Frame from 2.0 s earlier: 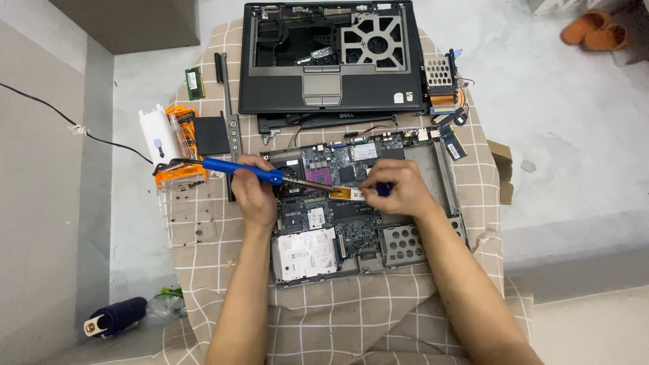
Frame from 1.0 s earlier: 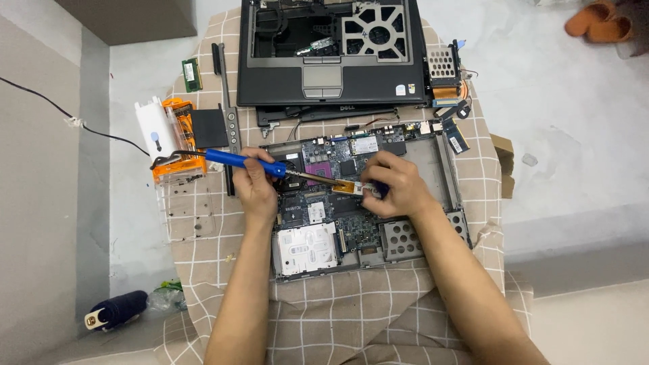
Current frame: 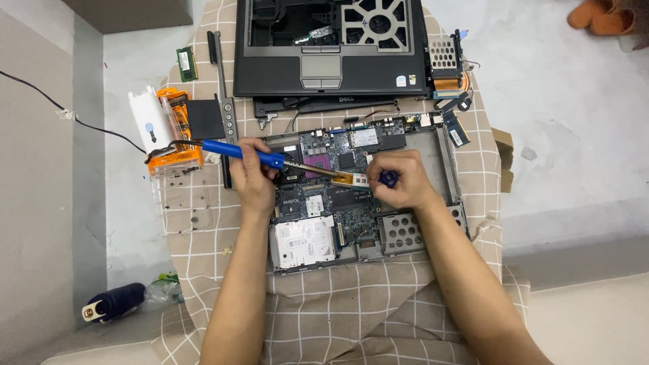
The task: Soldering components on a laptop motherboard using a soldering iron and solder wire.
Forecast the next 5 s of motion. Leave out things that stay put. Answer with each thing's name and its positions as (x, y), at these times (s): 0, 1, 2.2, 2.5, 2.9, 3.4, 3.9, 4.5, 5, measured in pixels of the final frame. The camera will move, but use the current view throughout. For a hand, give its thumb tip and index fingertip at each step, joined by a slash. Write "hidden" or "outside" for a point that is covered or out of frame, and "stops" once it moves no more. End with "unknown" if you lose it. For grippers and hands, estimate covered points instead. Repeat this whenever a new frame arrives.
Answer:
blue soldering iron: (264, 158) (284, 159) (288, 161) (285, 165) (282, 164) (279, 157) (292, 161) (283, 158) (278, 154)
left hand: (241, 145)/(267, 154) (290, 150)/(299, 159) (306, 151)/(305, 160) (302, 157)/(300, 164) (297, 155)/(299, 163) (292, 148)/(294, 157) (310, 152)/(305, 160) (298, 145)/(296, 157) (287, 140)/(293, 153)
right hand: (366, 181)/(376, 185) (363, 179)/(376, 184) (362, 181)/(375, 179) (360, 194)/(382, 178) (368, 186)/(383, 185) (364, 182)/(382, 187) (367, 181)/(386, 188) stops

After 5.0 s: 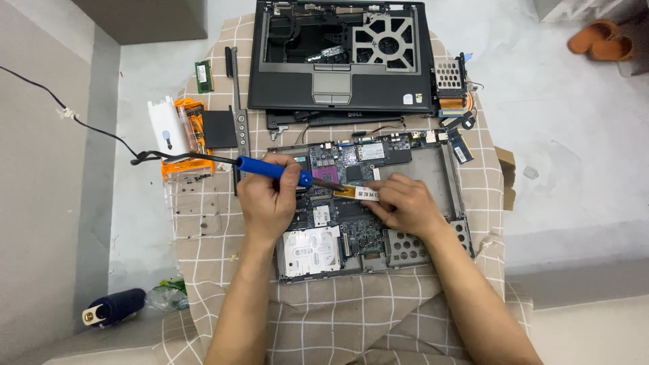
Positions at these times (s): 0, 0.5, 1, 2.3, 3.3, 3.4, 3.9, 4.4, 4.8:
blue soldering iron: (286, 174) (296, 180) (305, 191) (371, 216) (358, 221) (358, 222) (359, 227) (357, 225) (292, 224)
small rosin flux box with white sleeve: (357, 193) (357, 193) (389, 189) (410, 212) stops
dark blue solder wire tube: hidden hidden hidden (439, 163) (416, 158) (414, 159) (414, 165) (410, 169) (401, 174)
left hand: (296, 161)/(300, 173) (312, 170)/(309, 180) (331, 191)/(323, 188) (391, 220)/(382, 210) (367, 225)/(370, 217) (368, 226)/(370, 218) (368, 230)/(370, 222) (367, 229)/(369, 221) (302, 224)/(301, 208)
right hand: (368, 197)/(391, 209) (369, 198)/(391, 207) (401, 195)/(423, 209) (413, 157)/(423, 162) (398, 153)/(401, 160) (395, 156)/(398, 161) (392, 163)/(393, 165) (387, 170)/(388, 171) (379, 179)/(377, 175)

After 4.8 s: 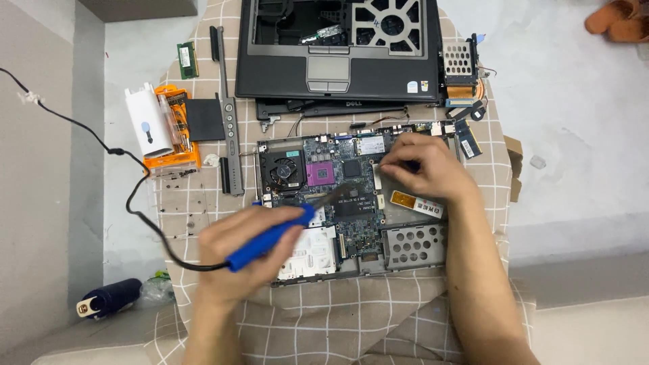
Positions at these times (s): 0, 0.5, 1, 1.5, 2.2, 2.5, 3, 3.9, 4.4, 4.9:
blue soldering iron: (288, 229) (276, 227) (272, 226) (265, 221) (278, 220) (284, 221) (285, 220) (277, 224) (283, 227) (286, 228)
dark blue solder wire tube: (411, 166) (402, 178) (398, 171) (395, 172) (383, 175) (384, 176) (384, 175) (376, 174) stops
left hand: (300, 229)/(298, 212) (281, 222)/(290, 215) (277, 220)/(286, 216) (271, 216)/(278, 209) (285, 214)/(291, 210) (292, 215)/(298, 211) (293, 217)/(299, 210) (283, 226)/(286, 215) (291, 231)/(295, 223) (293, 232)/(297, 224)
right hand: (385, 171)/(383, 166) (378, 183)/(377, 184) (381, 175)/(384, 172) (379, 175)/(380, 173) (370, 181)/(370, 176) (370, 182)/(370, 179) (369, 181)/(369, 176) (362, 177)/(364, 174) stops

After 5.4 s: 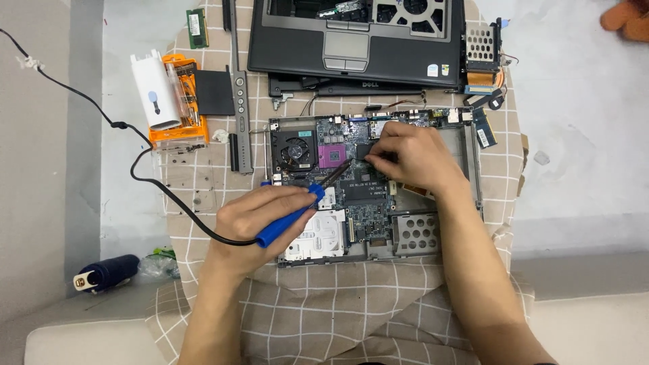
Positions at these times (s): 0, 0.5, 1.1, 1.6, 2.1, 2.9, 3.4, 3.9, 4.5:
blue soldering iron: (301, 207) (301, 206) (299, 191) (296, 176) (295, 168) (298, 166) (301, 164) (304, 165) (305, 160)
left hand: (308, 211)/(313, 205) (308, 211)/(313, 205) (310, 195)/(311, 185) (310, 179)/(306, 171) (309, 168)/(303, 165) (312, 166)/(305, 165) (315, 164)/(309, 166) stops

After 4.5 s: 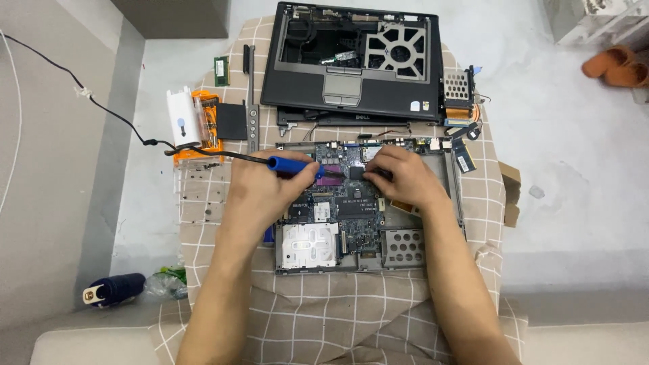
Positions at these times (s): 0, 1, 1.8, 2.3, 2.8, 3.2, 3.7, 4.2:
blue soldering iron: (304, 168) (303, 166) (307, 165) (309, 159) (314, 148) (315, 147) (303, 144) (292, 144)
left hand: (314, 170)/(308, 174) (315, 166)/(306, 175) (318, 163)/(307, 172) (322, 159)/(307, 169) (331, 149)/(311, 166) (332, 148)/(308, 164) (317, 140)/(303, 155) (305, 136)/(292, 149)

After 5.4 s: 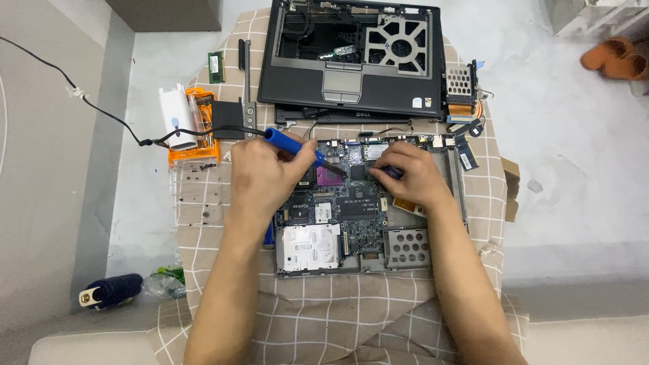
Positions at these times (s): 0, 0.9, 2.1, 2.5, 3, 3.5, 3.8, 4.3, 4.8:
blue soldering iron: (302, 151) (313, 165) (312, 166) (311, 166) (310, 166) stops
left hand: (315, 142)/(298, 167) (324, 162)/(315, 168) stops
right hand: (375, 171)/(377, 170) (371, 167)/(374, 167) (373, 156)/(377, 157) (375, 158)/(378, 160) (374, 163)/(376, 165) (375, 157)/(378, 163) (376, 155)/(379, 163) (374, 157)/(375, 165) (371, 163)/(376, 169)

